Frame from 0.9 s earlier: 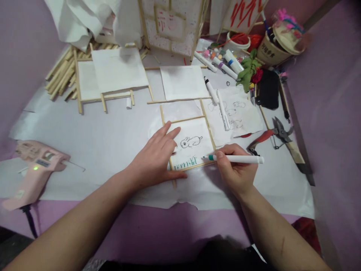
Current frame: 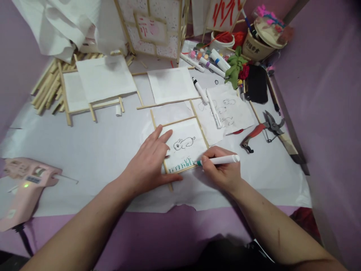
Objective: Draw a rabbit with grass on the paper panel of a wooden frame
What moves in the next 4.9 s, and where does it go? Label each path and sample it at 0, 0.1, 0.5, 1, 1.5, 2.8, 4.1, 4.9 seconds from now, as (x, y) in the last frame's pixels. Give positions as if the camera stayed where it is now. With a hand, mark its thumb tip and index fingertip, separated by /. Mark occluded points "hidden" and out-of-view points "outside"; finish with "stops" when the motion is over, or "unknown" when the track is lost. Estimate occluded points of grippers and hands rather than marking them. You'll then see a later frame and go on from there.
white marker with green tip: (218, 160) (218, 161) (221, 159) (227, 153) (223, 158) (222, 157) (226, 154) (225, 158)
left hand: (180, 178)/(170, 158) (181, 178)/(170, 157) (180, 178)/(171, 157) (184, 175)/(175, 154) (201, 163)/(190, 154) (198, 162)/(191, 155) stops
right hand: (204, 156)/(203, 165) (204, 156)/(204, 165) (207, 153)/(205, 162) (212, 149)/(212, 157) (208, 154)/(208, 160) (209, 153)/(209, 159) (212, 150)/(212, 157) (210, 154)/(210, 163)

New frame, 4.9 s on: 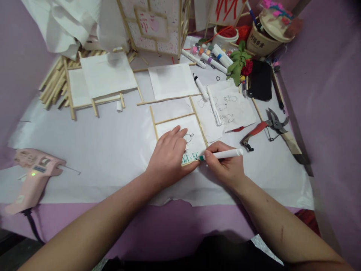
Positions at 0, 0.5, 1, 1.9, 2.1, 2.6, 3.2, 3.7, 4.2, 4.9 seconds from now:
white marker with green tip: (221, 155) (225, 153) (226, 153) (228, 151) (228, 150) (229, 150) stops
right hand: (207, 151)/(207, 159) (210, 149)/(210, 155) (211, 148)/(210, 156) (212, 147)/(213, 154) (213, 146)/(214, 154) (214, 146)/(214, 154) (217, 145)/(217, 152) (216, 146)/(216, 154) (218, 144)/(217, 152) (217, 146)/(218, 155)

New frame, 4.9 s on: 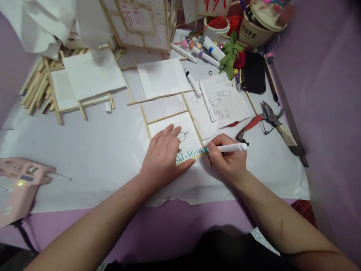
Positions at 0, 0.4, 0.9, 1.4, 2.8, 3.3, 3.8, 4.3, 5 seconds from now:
white marker with green tip: (225, 148) (232, 154) (229, 143) (231, 139) (181, 170) stops
white marker cap: hidden hidden (129, 134) (139, 134) hidden hidden hidden hidden hidden
left hand: (191, 157)/(181, 150) (190, 160)/(181, 150) (147, 138)/(143, 136) (148, 140)/(149, 130) (155, 145)/(152, 131) stops
right hand: (211, 144)/(212, 153) (215, 145)/(213, 151) (217, 141)/(216, 132) (216, 135)/(213, 136) (170, 166)/(164, 167) (171, 169)/(162, 168) (170, 169)/(161, 168) (171, 169)/(165, 170) (171, 165)/(165, 166)

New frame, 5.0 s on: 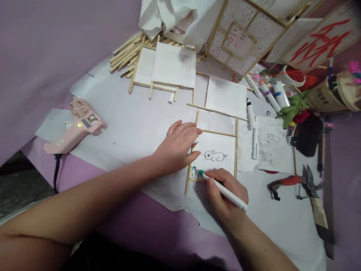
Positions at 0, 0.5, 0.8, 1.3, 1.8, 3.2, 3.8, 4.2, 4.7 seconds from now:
white marker with green tip: (221, 189) (222, 191) (221, 189) (229, 189) (225, 188) (233, 188) (233, 184) (234, 184) (230, 182)
right hand: (210, 180)/(206, 177) (211, 182)/(205, 181) (210, 180)/(206, 180) (217, 179)/(213, 179) (213, 179)/(209, 178) (220, 178)/(217, 177) (218, 174)/(217, 172) (215, 175)/(216, 177) (213, 172)/(216, 178)

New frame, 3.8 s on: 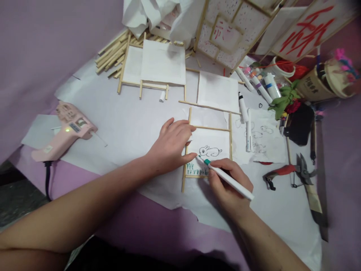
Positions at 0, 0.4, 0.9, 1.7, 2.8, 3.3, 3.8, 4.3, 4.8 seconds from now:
right hand: (212, 170)/(211, 167) (210, 171)/(211, 173) (207, 168)/(211, 174) (207, 168)/(210, 173) (211, 166)/(213, 172) (212, 167)/(214, 176) (216, 165)/(217, 172) stops

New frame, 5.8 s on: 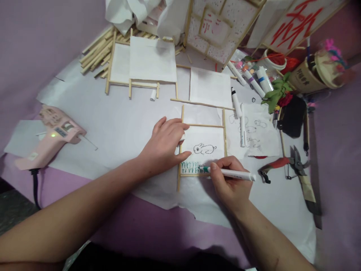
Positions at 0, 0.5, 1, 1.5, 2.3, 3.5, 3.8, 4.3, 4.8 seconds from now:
white marker with green tip: (228, 173) (236, 170) (231, 169) (233, 169) (238, 173) (240, 172) (241, 175) (246, 173) (245, 172)
right hand: (213, 164)/(216, 173) (220, 159)/(221, 168) (216, 161)/(218, 170) (218, 159)/(219, 168) (222, 163)/(223, 171) (225, 162)/(227, 171) (226, 163)/(227, 173) (231, 161)/(232, 170) (229, 161)/(231, 171)

